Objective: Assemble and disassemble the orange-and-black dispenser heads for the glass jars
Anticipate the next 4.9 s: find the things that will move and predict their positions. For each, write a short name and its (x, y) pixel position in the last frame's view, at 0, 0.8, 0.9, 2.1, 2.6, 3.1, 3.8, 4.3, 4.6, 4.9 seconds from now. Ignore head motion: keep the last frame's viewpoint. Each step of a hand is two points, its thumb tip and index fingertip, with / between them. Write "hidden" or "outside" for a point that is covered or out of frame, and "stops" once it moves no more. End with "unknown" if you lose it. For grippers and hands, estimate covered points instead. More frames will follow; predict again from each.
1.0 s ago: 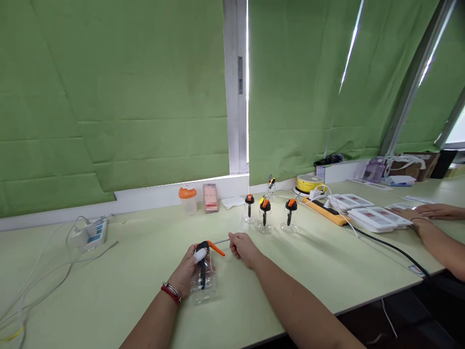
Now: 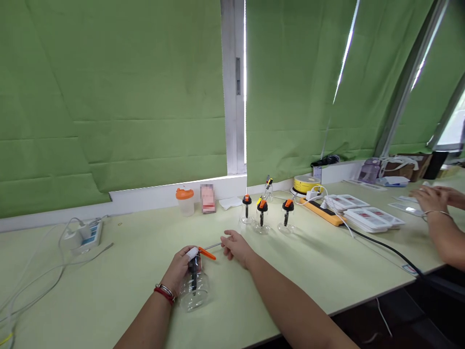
clear glass jar: (195, 290) (195, 281) (196, 278) (214, 256) (213, 255) (214, 254) (212, 256) (210, 250) (245, 232) (249, 231)
black dispenser cap with metal spout: (194, 259) (187, 256) (185, 254) (193, 256) (191, 257) (192, 256) (191, 258) (187, 255) (186, 255) (189, 258)
orange lever: (208, 254) (199, 246) (197, 244) (197, 238) (194, 238) (195, 239) (195, 239) (190, 238) (188, 238) (195, 240)
black pump tube: (194, 284) (192, 277) (192, 273) (213, 255) (210, 254) (210, 254) (208, 256) (205, 248) (205, 247) (209, 257)
left hand: (201, 247)/(201, 250) (191, 245)/(192, 248) (189, 244)/(189, 248) (195, 243)/(197, 249) (191, 243)/(190, 255) (190, 242)/(192, 255) (191, 243)/(192, 255) (185, 240)/(189, 256) (185, 241)/(188, 255) (190, 243)/(193, 254)
right hand: (221, 237)/(222, 238) (222, 241)/(219, 242) (220, 241)/(217, 242) (219, 246)/(218, 248) (220, 252)/(218, 232) (221, 254)/(218, 237) (217, 255)/(216, 236) (225, 256)/(211, 257) (244, 245)/(250, 224) (245, 242)/(253, 225)

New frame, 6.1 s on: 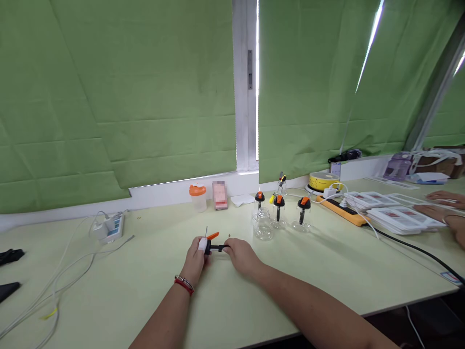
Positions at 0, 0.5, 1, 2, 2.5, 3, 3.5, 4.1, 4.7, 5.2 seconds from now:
black dispenser cap with metal spout: (208, 247) (213, 238) (214, 245) (214, 241) (215, 237) stops
orange lever: (213, 236) (211, 258) (220, 262) (220, 257) (222, 253) stops
black pump tube: (222, 248) (231, 247) (228, 245) (230, 238) (228, 233) stops
left hand: (204, 237)/(208, 240) (213, 244)/(210, 234) (217, 248)/(217, 247) (217, 244)/(213, 249) (220, 239)/(216, 246) stops
right hand: (225, 248)/(224, 253) (229, 240)/(228, 251) (234, 245)/(230, 246) (233, 241)/(231, 241) (232, 239)/(227, 231) stops

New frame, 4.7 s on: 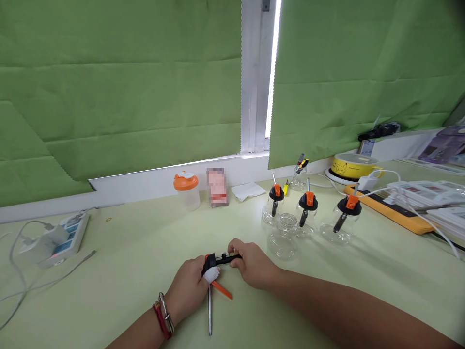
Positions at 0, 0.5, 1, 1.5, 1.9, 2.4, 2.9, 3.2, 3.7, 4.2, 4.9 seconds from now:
black dispenser cap with metal spout: (210, 262) (209, 262) (203, 261) (203, 261) (204, 261) (204, 261) (205, 262) (204, 262) (217, 272) (236, 324) (225, 314)
orange lever: (222, 290) (221, 290) (213, 289) (216, 288) (216, 289) (216, 287) (215, 289) (213, 291) (208, 308) (219, 326) (209, 313)
black pump tube: (231, 258) (231, 258) (235, 258) (255, 246) (260, 243) (255, 261) (249, 259) (249, 254) stops
thin metal piston rod: hidden hidden (216, 255) (215, 252) (216, 252) (216, 251) (216, 252) (217, 254) (228, 277) (236, 302) (218, 264)
left hand: (215, 266)/(211, 276) (215, 266)/(211, 275) (211, 264)/(204, 274) (211, 265)/(198, 275) (211, 265)/(199, 274) (211, 265)/(200, 273) (210, 267)/(199, 274) (209, 269)/(200, 273) (216, 282)/(219, 278) (232, 343)/(229, 333) (223, 336)/(214, 328)
right hand: (235, 262)/(230, 256) (235, 262)/(230, 253) (238, 262)/(237, 259) (252, 249)/(254, 252) (257, 244)/(259, 247) (258, 267)/(262, 260) (254, 265)/(251, 254) (253, 259)/(250, 252) (235, 277)/(242, 290) (229, 290)/(234, 292) (227, 271)/(217, 271)

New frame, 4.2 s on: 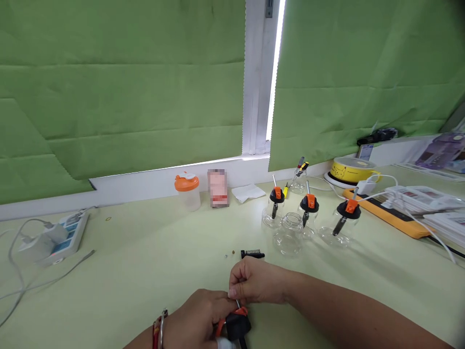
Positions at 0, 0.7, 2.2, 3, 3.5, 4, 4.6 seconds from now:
black dispenser cap with metal spout: (237, 325) (226, 314) (238, 241) (170, 256) (171, 260) (177, 256) (178, 254)
orange lever: (220, 327) (210, 313) (202, 282) (199, 272) stops
thin metal piston rod: (237, 302) (219, 265) stops
clear glass jar: (307, 225) (307, 225) (307, 225) (307, 225) (307, 225) (308, 222) (343, 230)
orange-and-black dispenser head: (310, 204) (310, 204) (310, 204) (310, 204) (310, 204) (318, 201) (416, 188)
left hand: (233, 344)/(230, 334) (224, 337)/(215, 329) (197, 255)/(197, 245) (177, 256)/(173, 249) (181, 258)/(177, 250) (174, 260)/(179, 247) (187, 254)/(184, 239)
right hand: (230, 291)/(235, 293) (228, 272)/(217, 272) (237, 252)/(235, 239) (281, 211)/(282, 206) (295, 203)/(297, 206) (304, 205)/(301, 194) (353, 195)/(359, 172)

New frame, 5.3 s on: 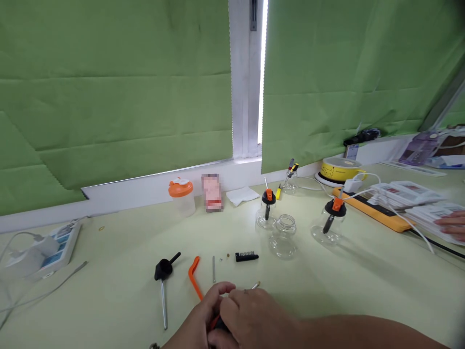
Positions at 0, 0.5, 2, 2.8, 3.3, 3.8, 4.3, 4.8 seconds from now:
clear glass jar: (252, 302) (207, 348) outside outside outside outside stops
orange-and-black dispenser head: (219, 324) (212, 318) (212, 330) (199, 315) (198, 315) (199, 312) stops
small brass nozzle tip: (258, 284) (254, 311) (253, 300) (240, 280) (239, 283) (238, 287) (239, 286) (241, 280)
left hand: outside/(241, 288) (218, 329)/(223, 313) (225, 315)/(223, 317) (209, 300)/(209, 303) (209, 297)/(209, 301) (209, 294)/(210, 298) (209, 292)/(210, 298) (208, 290)/(209, 294)
right hand: (213, 338)/(224, 320) (250, 261)/(242, 256) (250, 257)/(239, 252) (235, 268)/(246, 290) (236, 278)/(244, 289) (234, 283)/(239, 281) (235, 280)/(241, 286) (237, 287)/(240, 283)

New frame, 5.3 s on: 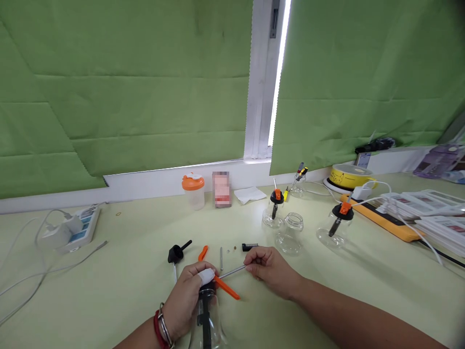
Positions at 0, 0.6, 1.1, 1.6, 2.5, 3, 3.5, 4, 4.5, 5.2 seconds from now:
clear glass jar: (207, 328) (201, 339) (201, 340) (202, 341) (236, 305) (242, 302) (249, 291) (249, 306) (250, 312) (303, 277)
orange-and-black dispenser head: (209, 286) (216, 312) (214, 309) (214, 309) (204, 278) (204, 286) (208, 290) (208, 307) (210, 310) (198, 298)
small brass nozzle tip: (248, 265) (242, 258) (237, 254) stops
left hand: (217, 272)/(218, 275) (223, 303)/(227, 300) (223, 304)/(227, 300) (223, 301)/(226, 298) (206, 266)/(209, 261) (214, 275)/(212, 286) (217, 273)/(215, 287) (221, 282)/(218, 296) (220, 281)/(218, 297) (206, 270)/(206, 296)
right hand: (245, 267)/(247, 266) (241, 266)/(240, 278) (241, 256)/(235, 259) (244, 260)/(238, 265) (258, 348)/(241, 299) (257, 306)/(243, 289) (271, 308)/(254, 263) (274, 327)/(253, 271) (274, 317)/(254, 272) (316, 295)/(310, 267)

